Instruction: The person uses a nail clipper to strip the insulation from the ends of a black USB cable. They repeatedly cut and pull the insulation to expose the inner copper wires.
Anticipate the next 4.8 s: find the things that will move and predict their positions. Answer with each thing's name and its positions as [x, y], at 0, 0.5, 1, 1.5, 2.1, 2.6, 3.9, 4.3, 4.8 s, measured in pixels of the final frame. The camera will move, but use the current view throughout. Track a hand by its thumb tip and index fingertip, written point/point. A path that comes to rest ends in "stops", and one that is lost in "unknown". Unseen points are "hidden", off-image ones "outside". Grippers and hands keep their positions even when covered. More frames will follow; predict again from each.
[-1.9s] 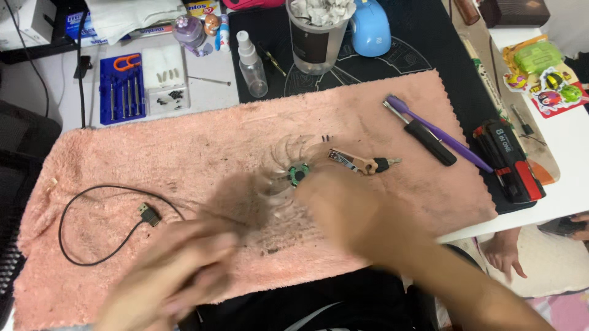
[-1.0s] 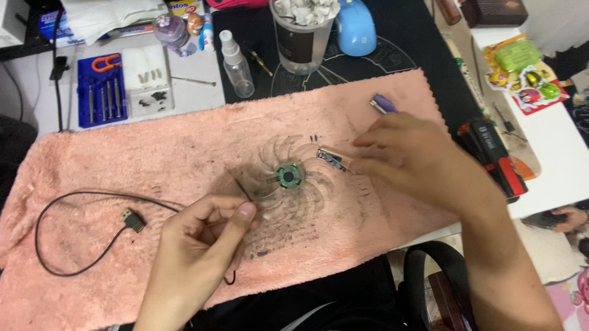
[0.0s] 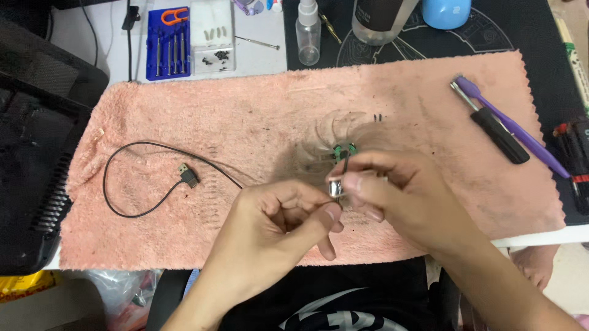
nail clipper with keys: [348, 186] [374, 184] [366, 190] [366, 194] stops
left hand: [337, 213]/[337, 222] [321, 189]/[326, 189] [328, 199]/[331, 190] [326, 206]/[326, 193] [327, 207]/[330, 197] [326, 205]/[329, 205] [331, 202]/[333, 199] [329, 206]/[327, 213] [328, 207]/[330, 210]
right hand: [346, 177]/[329, 178] [354, 191]/[358, 170] [345, 191]/[349, 173] [347, 194]/[352, 179] [348, 197]/[355, 185] [356, 193]/[359, 188] [345, 197]/[354, 184] [344, 202]/[351, 186] [348, 195]/[353, 190]

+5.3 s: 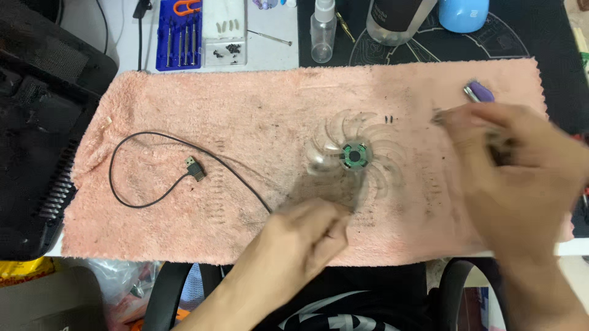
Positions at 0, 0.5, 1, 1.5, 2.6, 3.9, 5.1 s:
black USB cable: [214, 156] [218, 155] [221, 157] [225, 157] [221, 155] [230, 156] [220, 159]
nail clipper with keys: [492, 140] [439, 127] [445, 117] stops
left hand: [342, 222]/[331, 242] [345, 194]/[351, 197] [351, 198]/[361, 195] [352, 204]/[360, 221] [348, 203]/[343, 231] [348, 202]/[346, 230] [343, 204]/[348, 221]
right hand: [444, 123]/[447, 123] [421, 131]/[433, 110] [355, 197]/[362, 179] [362, 196]/[353, 183] [370, 178]/[372, 180] [372, 198]/[349, 180] [377, 200]/[354, 180]

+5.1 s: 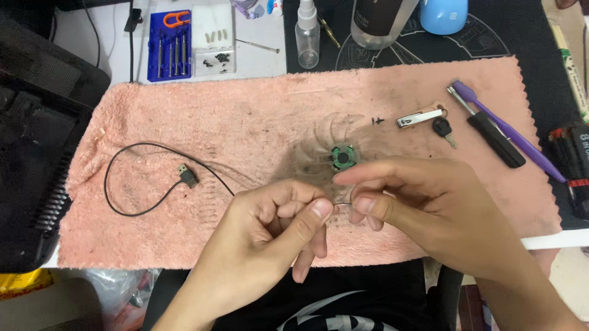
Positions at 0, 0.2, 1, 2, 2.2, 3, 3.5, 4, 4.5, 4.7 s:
left hand: [326, 207]/[333, 223] [329, 208]/[333, 214] [333, 213]/[335, 217] [330, 202]/[330, 207] [327, 204]/[333, 201] [317, 208]/[305, 225] [299, 187]/[298, 198] [305, 198]/[293, 218] [298, 195]/[300, 212] [313, 196]/[307, 219]
right hand: [360, 201]/[338, 182] [347, 213]/[334, 195] [351, 200]/[344, 199] [349, 173]/[346, 176] [341, 184]/[335, 186] [358, 177]/[348, 179] [367, 178]/[354, 162] [359, 172]/[359, 172] [366, 166]/[363, 167] [355, 202]/[349, 160]

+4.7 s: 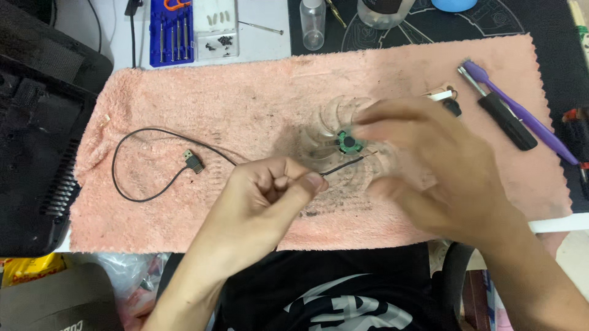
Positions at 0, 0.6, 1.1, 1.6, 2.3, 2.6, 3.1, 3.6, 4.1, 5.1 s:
black USB cable: [210, 148] [218, 150] [212, 149] [197, 164] [190, 167] [246, 177] [205, 161] [247, 163] [246, 160] [235, 173]
left hand: [320, 180]/[314, 203] [331, 191]/[314, 211] [308, 166]/[320, 180] [329, 178]/[336, 156] [298, 166]/[300, 165] [224, 127]/[235, 127] [307, 130]/[312, 121] [380, 106]/[392, 93] [382, 154]/[387, 143] [354, 174]/[352, 156]
right hand: [363, 184]/[357, 142] [372, 162]/[346, 180] [366, 142]/[383, 104] [342, 176]/[320, 164] [326, 182]/[318, 175] [324, 199]/[319, 204] [372, 160]/[356, 151] [422, 137]/[412, 131] [388, 165]/[383, 162] [372, 175]/[364, 189]

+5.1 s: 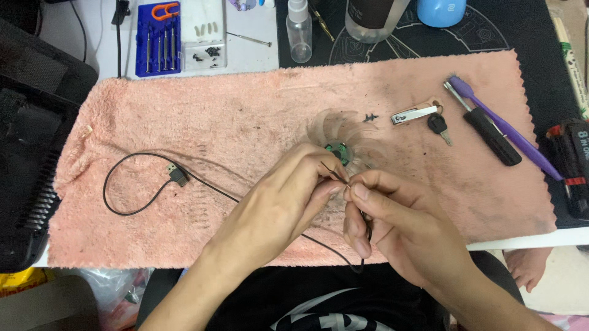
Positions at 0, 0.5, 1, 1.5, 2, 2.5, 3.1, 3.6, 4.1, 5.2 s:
black USB cable: [217, 189] [220, 185] [218, 184] [219, 185] [219, 187] [220, 187] [218, 187] [265, 220] [217, 180] [235, 177]
left hand: [339, 191]/[337, 173] [350, 198]/[351, 176] [341, 198]/[343, 185] [344, 209]/[349, 194] [348, 208]/[328, 200] [348, 192]/[322, 197] [342, 201]/[320, 200] [299, 176]/[285, 192] [358, 130]/[358, 127] [373, 173]/[373, 171]
right hand: [358, 192]/[350, 206] [364, 193]/[360, 210] [353, 205]/[355, 223] [356, 203]/[349, 221] [346, 203]/[353, 221] [351, 196]/[357, 213] [348, 201]/[358, 220] [365, 202]/[385, 208] [387, 172]/[374, 186] [382, 190]/[357, 209]

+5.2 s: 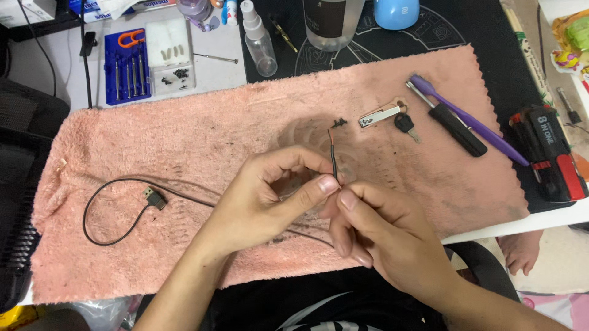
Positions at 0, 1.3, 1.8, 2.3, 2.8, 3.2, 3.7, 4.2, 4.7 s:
black USB cable: [198, 200] [194, 205] [194, 205] [192, 204] [194, 210] stops
left hand: [333, 183]/[334, 180] [317, 206]/[309, 201] [310, 195]/[309, 185] [324, 211]/[319, 199] [318, 212]/[311, 212] [308, 207]/[301, 208] [318, 211]/[320, 203] [314, 211]/[308, 212] [314, 200]/[318, 200]
right hand: [345, 198]/[325, 219] [328, 214]/[330, 208] [339, 202]/[333, 208] [333, 211]/[327, 211] [325, 220]/[316, 226] [325, 216]/[312, 228] [328, 218]/[314, 231] [325, 223]/[322, 249] [324, 218]/[321, 246]

